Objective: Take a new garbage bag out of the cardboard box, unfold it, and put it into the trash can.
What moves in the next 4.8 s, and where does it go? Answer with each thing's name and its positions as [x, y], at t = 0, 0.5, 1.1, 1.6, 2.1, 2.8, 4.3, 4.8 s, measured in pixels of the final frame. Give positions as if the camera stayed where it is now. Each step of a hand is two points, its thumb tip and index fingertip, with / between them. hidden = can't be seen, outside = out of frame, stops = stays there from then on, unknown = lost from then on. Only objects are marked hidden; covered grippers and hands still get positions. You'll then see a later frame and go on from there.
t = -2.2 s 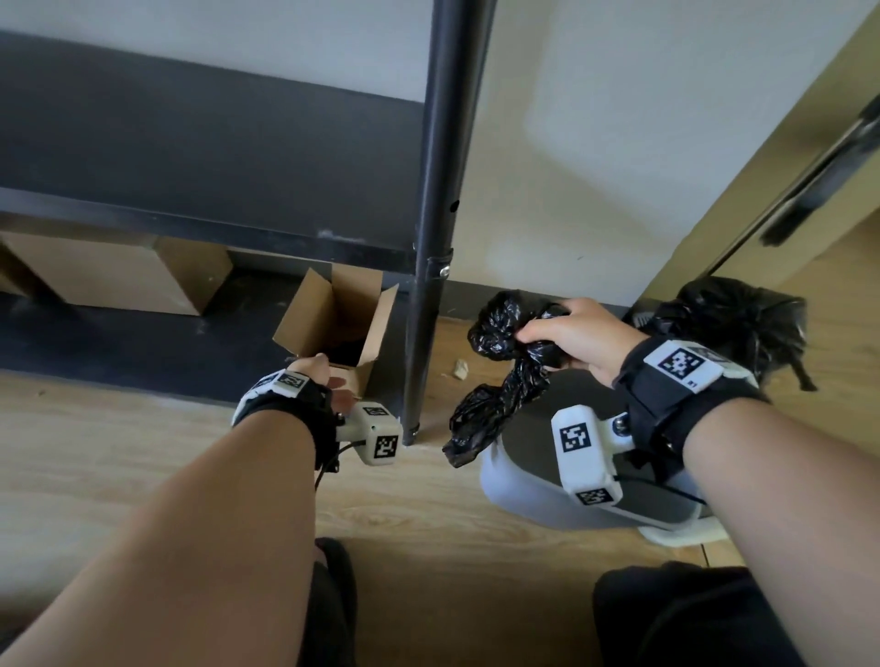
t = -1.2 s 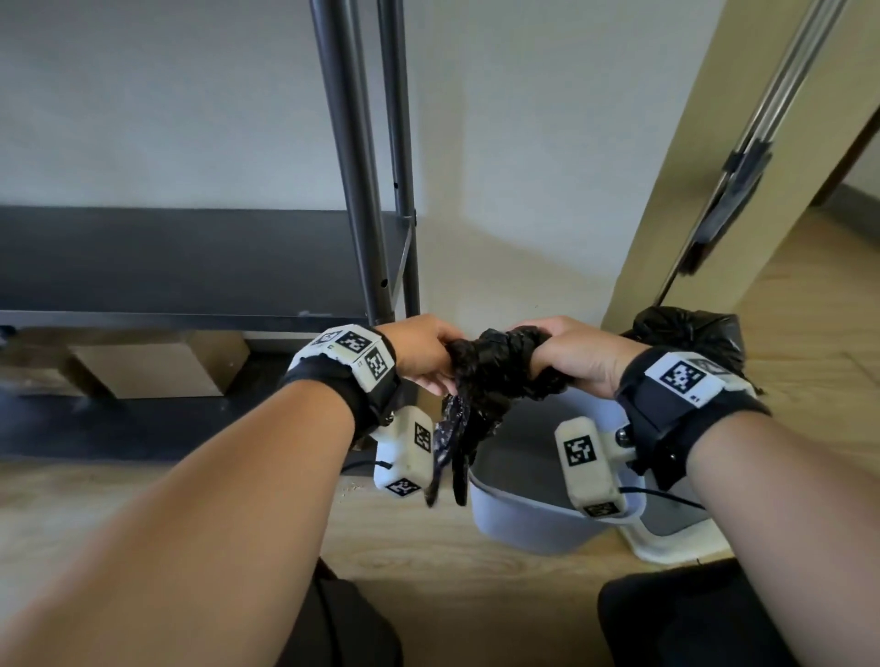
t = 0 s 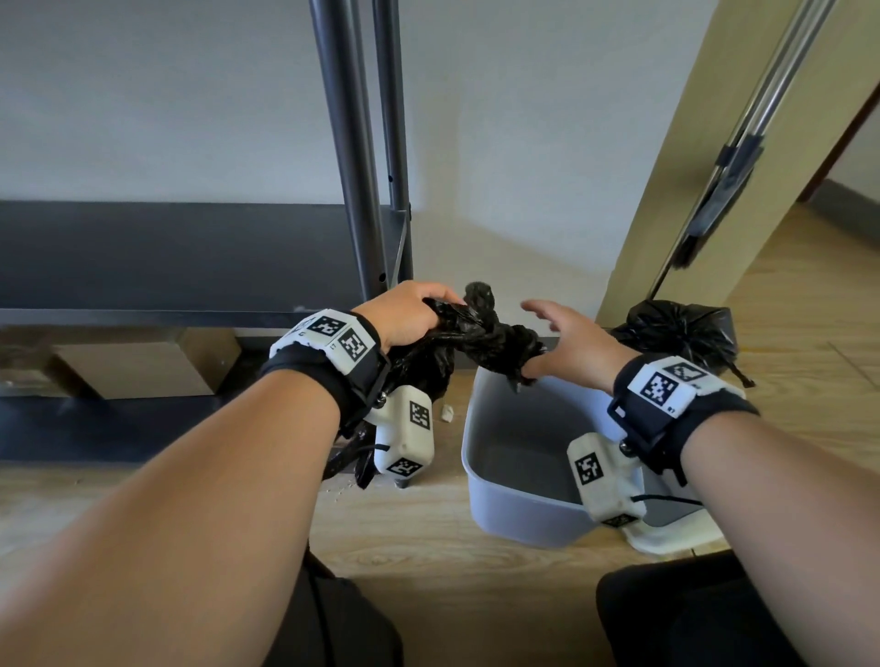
black garbage bag: [461, 341] [479, 367] [456, 378] [467, 388] [494, 382] [498, 365] [543, 377] [575, 382]
left hand: [429, 324]/[467, 316] [416, 306]/[451, 306] [443, 314]/[448, 315] [484, 306]/[478, 302] [463, 344]/[471, 306] [502, 288]/[506, 332] [470, 325]/[468, 329] [540, 357]/[543, 340]
right hand: [524, 369]/[520, 307] [543, 398]/[565, 405] [538, 311]/[533, 308] [482, 346]/[496, 325] [535, 329]/[526, 318] [521, 356]/[511, 352] [613, 362]/[626, 386] [547, 305]/[565, 252]

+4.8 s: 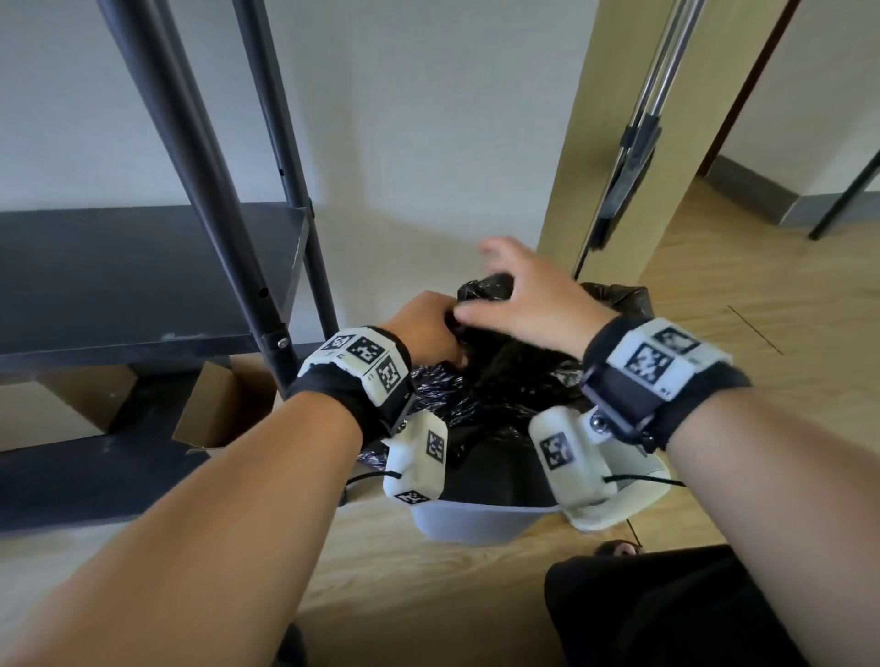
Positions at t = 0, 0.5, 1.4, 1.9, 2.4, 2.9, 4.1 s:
black garbage bag: [495, 385] [492, 405] [486, 431] [490, 461] [491, 451] [483, 420] [475, 412]
left hand: [459, 361]/[462, 341] [411, 350]/[413, 351] [402, 386]/[417, 362] [400, 444]/[415, 421] [402, 428]/[422, 399] [416, 353]/[423, 360] [392, 358]/[391, 345]
right hand: [455, 308]/[472, 248] [569, 333]/[553, 331] [556, 387]/[543, 389] [567, 429]/[560, 435] [558, 413]/[564, 411] [548, 371]/[548, 376] [549, 343]/[529, 347]

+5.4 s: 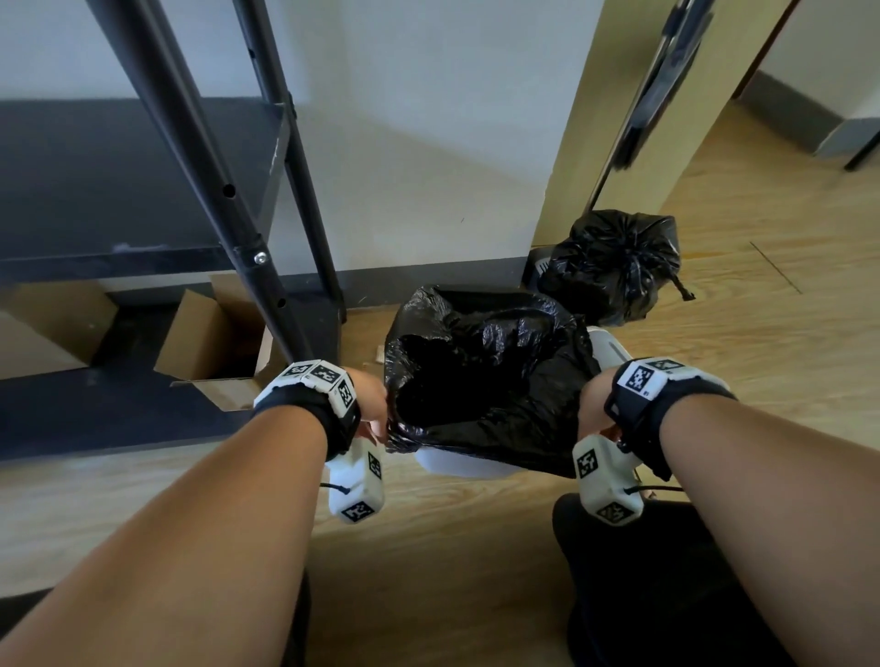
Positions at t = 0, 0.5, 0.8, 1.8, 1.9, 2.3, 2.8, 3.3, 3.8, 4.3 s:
black garbage bag: [485, 378] [488, 374] [495, 378] [490, 351] [483, 354] [469, 375] [473, 405] [466, 418] [471, 423] [481, 408]
light grey trash can: [470, 462] [466, 463] [465, 469] [487, 389] [483, 391] [469, 399] [474, 419] [467, 429] [473, 433] [480, 424]
left hand: [384, 438]/[383, 439] [406, 345]/[401, 356] [403, 348]/[403, 353] [421, 332]/[398, 326] [399, 370]/[392, 381] [368, 378]/[364, 383] [370, 380]/[370, 380] [377, 374]/[375, 380] [391, 365]/[390, 369] [389, 358]/[388, 356]
right hand: [573, 413]/[580, 410] [576, 358]/[588, 364] [589, 378]/[593, 391] [584, 345]/[590, 348] [569, 347]/[582, 349] [562, 277]/[554, 274] [572, 271]/[561, 314] [544, 332]/[547, 334] [475, 372]/[458, 382] [521, 355]/[510, 332]

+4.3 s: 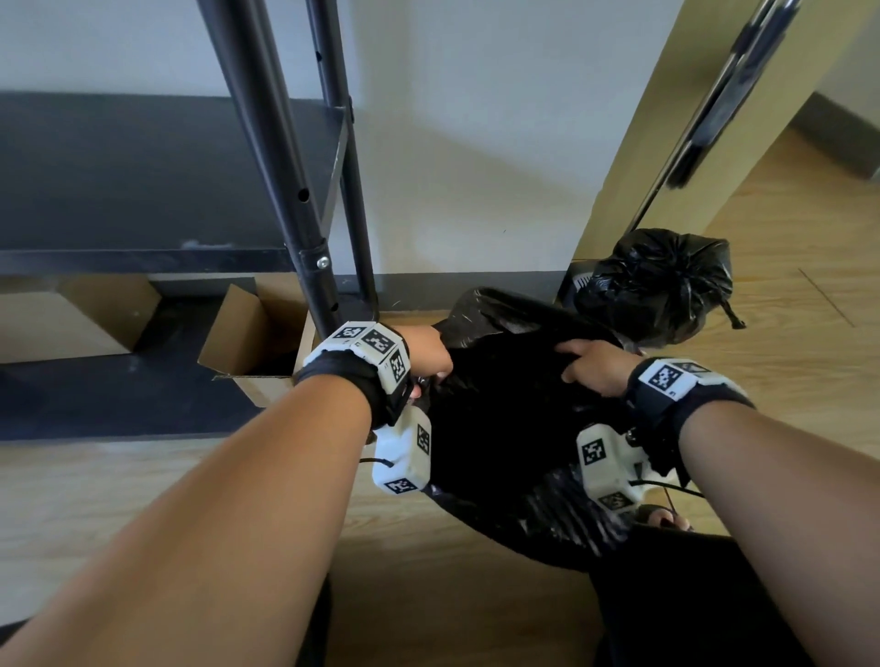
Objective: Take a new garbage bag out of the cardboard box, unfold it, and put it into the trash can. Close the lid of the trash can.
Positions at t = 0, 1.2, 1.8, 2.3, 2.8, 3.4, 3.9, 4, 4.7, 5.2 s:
black garbage bag: [523, 426] [523, 404] [518, 416] [514, 378] [520, 371] [519, 372] [519, 372] [520, 370] [558, 342] [558, 342]
light grey trash can: [523, 443] [521, 424] [518, 432] [512, 399] [517, 393] [514, 391] [514, 393] [515, 391] [491, 344] [491, 344]
grey and white swing lid: [656, 379] [656, 379] [656, 379] [656, 379] [656, 379] [656, 379] [657, 360] [657, 362] [697, 371] [791, 366]
left hand: [435, 369]/[433, 367] [431, 373]/[424, 370] [429, 381]/[429, 382] [419, 376]/[420, 372] [435, 370]/[425, 369] [427, 326]/[427, 335] [427, 328]/[429, 338] [427, 330]/[429, 339] [507, 265]/[506, 262] [662, 338]/[651, 341]
right hand: [565, 374]/[553, 349] [555, 390]/[543, 383] [529, 325]/[491, 323] [637, 317]/[619, 321] [638, 365]/[619, 370] [624, 432]/[620, 433] [614, 461]/[616, 454] [617, 461]/[617, 454] [632, 472]/[642, 479] [694, 453]/[714, 463]

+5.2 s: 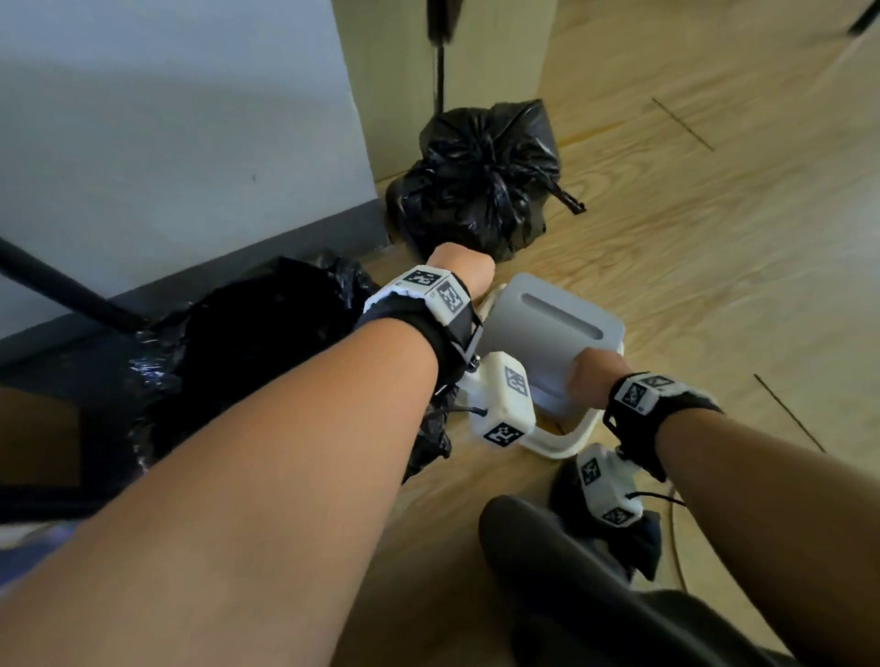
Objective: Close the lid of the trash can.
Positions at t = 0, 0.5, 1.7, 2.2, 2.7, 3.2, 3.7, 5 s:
grey and white swing lid: [547, 351] [568, 345] [583, 311] [579, 294] [453, 260] [177, 323] [206, 407] [223, 440]
left hand: [479, 268]/[476, 271] [489, 325]/[489, 334] [512, 306]/[477, 274] [477, 294]/[453, 291] [286, 151]/[323, 215] outside/[88, 288] [45, 355]/[127, 372] [116, 399]/[135, 414]
right hand: [564, 377]/[581, 388] [589, 392]/[623, 385] [626, 335]/[623, 349] [673, 249]/[645, 298] [595, 127]/[570, 198] [278, 161]/[322, 217] [285, 256]/[344, 274] [331, 292]/[361, 321]

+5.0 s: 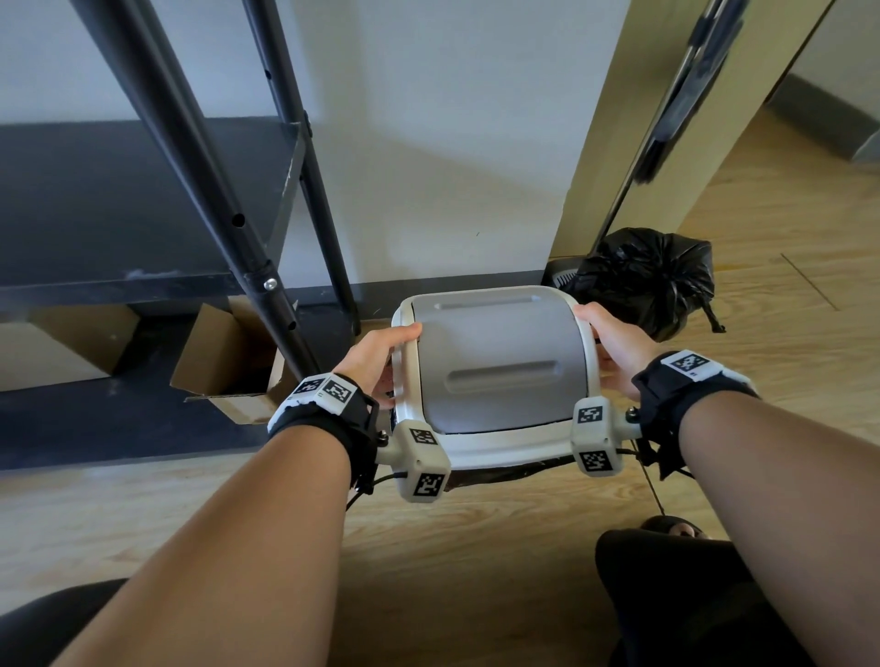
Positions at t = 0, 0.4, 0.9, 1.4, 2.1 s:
black garbage bag: [506, 472] [506, 472] [506, 472] [506, 468] [493, 391]
light grey trash can: [498, 479] [498, 479] [498, 479] [501, 474] [487, 415]
grey and white swing lid: [499, 371] [497, 368] [498, 364] [493, 365] [486, 305]
left hand: [422, 334]/[419, 349] [421, 333]/[414, 343] [427, 325]/[418, 343] [420, 320]/[408, 348] [409, 278]/[411, 301]
right hand: [570, 310]/[563, 339] [564, 299]/[558, 330] [561, 288]/[556, 328] [561, 300]/[557, 344] [551, 252]/[551, 285]

